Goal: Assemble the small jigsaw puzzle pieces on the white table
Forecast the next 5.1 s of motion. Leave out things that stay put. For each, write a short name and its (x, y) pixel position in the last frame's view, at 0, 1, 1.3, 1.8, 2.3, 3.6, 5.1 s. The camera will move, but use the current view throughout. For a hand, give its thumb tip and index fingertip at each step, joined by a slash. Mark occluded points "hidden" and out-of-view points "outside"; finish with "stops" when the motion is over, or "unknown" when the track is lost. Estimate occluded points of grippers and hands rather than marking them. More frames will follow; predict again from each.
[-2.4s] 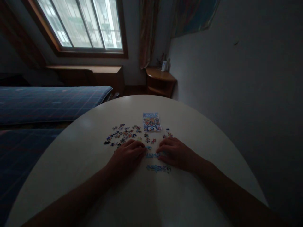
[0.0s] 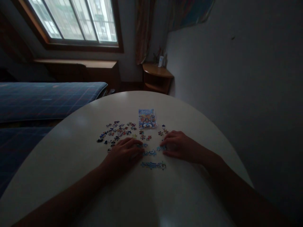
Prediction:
left hand: (141, 154)/(145, 152) (141, 154)/(143, 153) (141, 153)/(142, 154) (141, 155)/(143, 156) (143, 164)/(148, 154) (141, 161)/(146, 159) (142, 166)/(148, 163)
right hand: (164, 153)/(161, 148) (165, 157)/(162, 149) (164, 157)/(163, 149) (163, 164)/(161, 149) (162, 163)/(161, 150) (163, 156)/(161, 149) (178, 149)/(177, 145)

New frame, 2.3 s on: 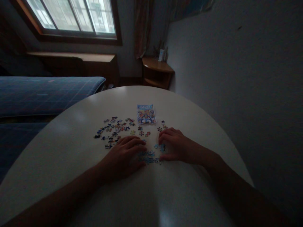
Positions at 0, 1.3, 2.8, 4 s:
light blue puzzle piece: hidden hidden (177, 143) (158, 143)
left hand: (142, 161)/(147, 150) (140, 158)/(145, 156) (140, 163)/(147, 160) (144, 159)/(149, 153)
right hand: (161, 160)/(160, 146) (163, 153)/(160, 145) (178, 145)/(177, 142) (162, 145)/(157, 144)

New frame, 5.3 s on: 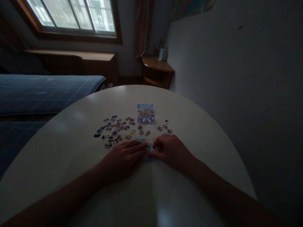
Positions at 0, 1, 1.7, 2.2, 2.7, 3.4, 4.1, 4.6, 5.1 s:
light blue joined puzzle section: (152, 148) (153, 148) (152, 148) (153, 147) (153, 148) (158, 144) stops
light blue puzzle piece: (151, 149) (152, 149) (151, 150) (151, 149) (151, 149) (158, 149) (164, 151) (171, 151) hidden
right hand: (149, 155)/(154, 149) (151, 155)/(153, 146) (156, 152)/(149, 145) (152, 153)/(151, 146) (152, 152)/(151, 148) (160, 152)/(159, 148) (167, 153)/(166, 150) (174, 152)/(175, 150) (176, 141)/(176, 139)

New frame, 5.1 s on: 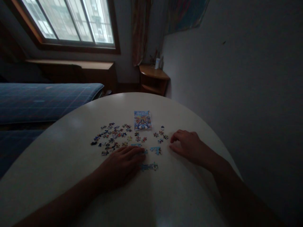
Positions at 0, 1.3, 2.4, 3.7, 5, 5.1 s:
left hand: (138, 164)/(146, 159) (130, 154)/(137, 147) (129, 150)/(135, 145) (118, 137)/(123, 135) (98, 134)/(99, 135) (102, 137)/(103, 139)
right hand: (172, 146)/(172, 145) (170, 139)/(166, 137) (167, 134)/(161, 128) (157, 140)/(152, 134) stops

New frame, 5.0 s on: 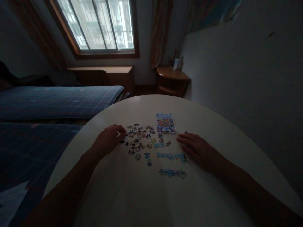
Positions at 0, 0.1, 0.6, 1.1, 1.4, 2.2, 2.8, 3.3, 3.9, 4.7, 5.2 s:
small multicolored puzzle piece: (138, 157) (138, 157) (138, 157) (139, 157) (139, 157) (164, 159) (167, 160) (167, 161) (160, 156) (159, 155) (158, 155)
left hand: (124, 133)/(125, 134) (128, 137)/(128, 139) (135, 146)/(134, 145) (137, 157)/(140, 155) (138, 158)/(138, 155) (162, 160)/(160, 162) (164, 160)/(165, 160) (164, 159)/(166, 161) (157, 158)/(158, 155) (156, 156)/(156, 154) (155, 154)/(157, 153)
right hand: (183, 146)/(176, 139) (183, 146)/(176, 139) (183, 147)/(176, 140) (183, 147)/(176, 140) (183, 147)/(176, 140) (166, 165)/(163, 156) (165, 165)/(169, 158) (164, 168)/(171, 161) (172, 157)/(171, 149) (168, 158)/(169, 151) (165, 162)/(166, 157)

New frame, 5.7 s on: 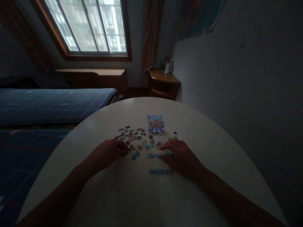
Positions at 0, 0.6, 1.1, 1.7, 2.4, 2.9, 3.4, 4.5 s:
left hand: (125, 149)/(128, 151) (126, 149)/(127, 151) (144, 155)/(151, 149) (146, 162)/(153, 154) (146, 162)/(154, 154) (143, 155)/(149, 153) (140, 153)/(149, 147) (133, 157)/(134, 157)
right hand: (162, 156)/(160, 150) (161, 157)/(158, 147) (162, 156)/(158, 145) (162, 158)/(158, 154) (162, 159)/(157, 156) (160, 162)/(155, 152) (161, 161)/(157, 152) (163, 160)/(160, 156)

